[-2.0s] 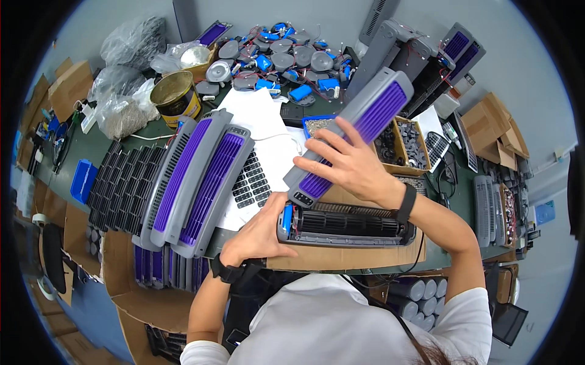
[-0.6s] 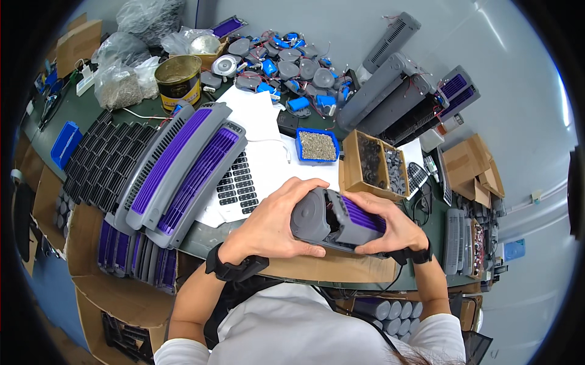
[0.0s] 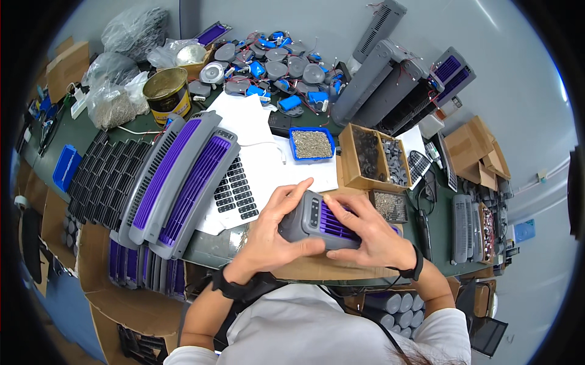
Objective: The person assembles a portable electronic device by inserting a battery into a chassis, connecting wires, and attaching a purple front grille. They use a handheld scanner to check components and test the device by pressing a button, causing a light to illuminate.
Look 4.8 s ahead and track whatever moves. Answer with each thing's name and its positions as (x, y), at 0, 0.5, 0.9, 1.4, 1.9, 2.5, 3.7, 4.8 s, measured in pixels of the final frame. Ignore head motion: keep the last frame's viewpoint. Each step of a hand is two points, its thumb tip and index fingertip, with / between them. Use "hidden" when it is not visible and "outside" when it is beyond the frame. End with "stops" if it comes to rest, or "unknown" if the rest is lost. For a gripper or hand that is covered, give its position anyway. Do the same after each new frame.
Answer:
gray front cover with purple grille: (336, 224) (325, 254) (319, 263) (217, 252) (193, 211) (187, 217) (192, 193) (190, 196)
gray tower fan chassis: (315, 233) (325, 233) (316, 238) (212, 211) (187, 190) (182, 196) (183, 173) (182, 175)
white charging cable: (273, 144) (273, 144) (273, 144) (273, 144) (263, 149) (256, 147) (251, 148) (251, 149)
left hand: (322, 242)/(312, 182) (292, 255)/(290, 205) (282, 257)/(272, 214) (223, 249)/(168, 161) (189, 210)/(160, 180) (174, 214)/(162, 197) (191, 189)/(166, 181) (192, 190)/(168, 180)
right hand: (335, 256)/(325, 198) (361, 270)/(354, 225) (351, 271)/(348, 226) (283, 241)/(270, 185) (281, 152)/(279, 147) (253, 162)/(256, 158) (249, 161)/(251, 158) (250, 159)/(246, 160)

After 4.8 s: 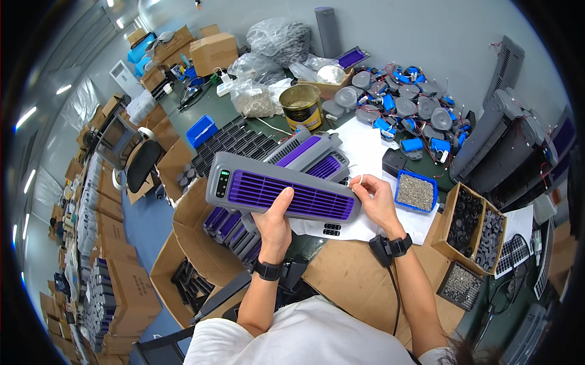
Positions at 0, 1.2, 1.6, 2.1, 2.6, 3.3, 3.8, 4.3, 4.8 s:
gray front cover with purple grille: (285, 194) (286, 194) (286, 194) (285, 194) (285, 194) (285, 194) (288, 197) (300, 220) (351, 250)
gray tower fan chassis: (285, 176) (286, 176) (286, 176) (286, 176) (285, 176) (286, 176) (289, 178) (305, 200) (364, 230)
left hand: (288, 191)/(274, 176) (288, 191)/(273, 177) (288, 190)/(274, 177) (289, 191)/(272, 177) (288, 190)/(272, 177) (287, 190)/(272, 176) (292, 193)/(273, 175) (295, 214)/(290, 183) (315, 216)/(294, 171)
right hand: (354, 185)/(351, 185) (355, 185)/(352, 184) (355, 185)/(352, 184) (354, 185)/(352, 184) (355, 185)/(353, 184) (355, 185)/(353, 184) (368, 172)/(360, 179) (381, 217)/(376, 206) (420, 274)/(417, 263)

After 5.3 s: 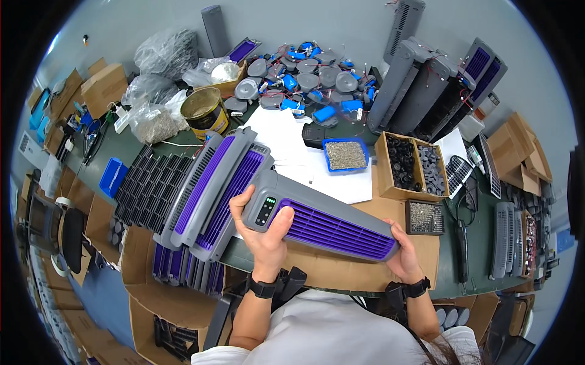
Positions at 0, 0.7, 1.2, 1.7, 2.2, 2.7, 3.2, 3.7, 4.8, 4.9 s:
gray front cover with purple grille: (327, 230) (327, 228) (327, 228) (321, 250) (324, 266) hidden hidden hidden hidden hidden
gray tower fan chassis: (327, 209) (326, 208) (326, 207) (320, 227) (321, 241) (358, 238) (355, 242) stops
left hand: (288, 210)/(251, 186) (289, 209)/(251, 186) (289, 209)/(251, 186) (290, 243)/(255, 200) (294, 249)/(275, 211) (307, 246)/(304, 237) (331, 155)/(329, 149) (330, 158)/(329, 154) (303, 252)/(304, 248) (303, 253)/(303, 249)
right hand: (394, 227)/(382, 221) (394, 225)/(383, 221) (394, 225)/(383, 221) (374, 266)/(367, 222) (371, 274)/(359, 225) (404, 253)/(406, 224) (344, 157)/(348, 149) (345, 156)/(348, 155) (320, 212)/(317, 203) (320, 212)/(317, 203)

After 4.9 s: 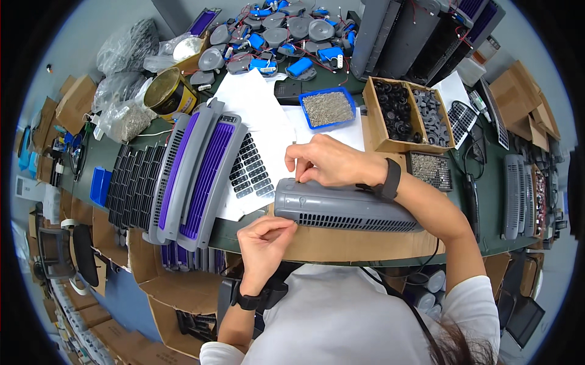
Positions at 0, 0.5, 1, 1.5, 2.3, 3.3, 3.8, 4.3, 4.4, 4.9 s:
left hand: (293, 226)/(292, 222) (290, 224)/(281, 225) (322, 116)/(316, 105) (324, 119)/(321, 115) (324, 111)/(320, 108) (346, 231)/(352, 223) (350, 231)/(354, 233) (332, 210)/(332, 204) (305, 164)/(301, 154) (317, 117)/(316, 111)
right hand: (305, 178)/(299, 169) (309, 177)/(300, 168) (333, 112)/(333, 116) (333, 112)/(339, 112) (369, 163)/(365, 159) (367, 181)/(355, 162) (370, 181)/(357, 157) (371, 159)/(360, 134) (359, 134)/(351, 118) (328, 113)/(337, 111)

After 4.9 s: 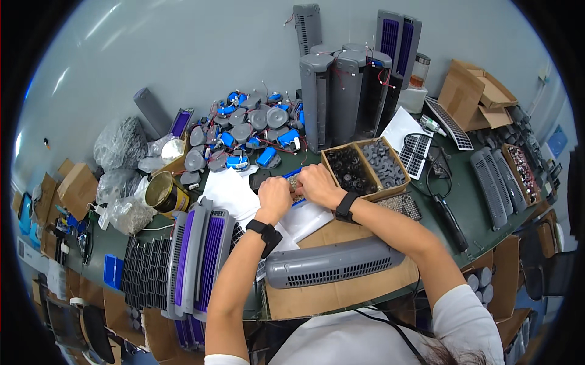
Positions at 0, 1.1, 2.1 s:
left hand: (291, 196)/(288, 191) (381, 232)/(390, 217) (378, 231)/(381, 220)
right hand: (298, 191)/(305, 187) (393, 267)/(396, 264) (392, 266)/(398, 263)

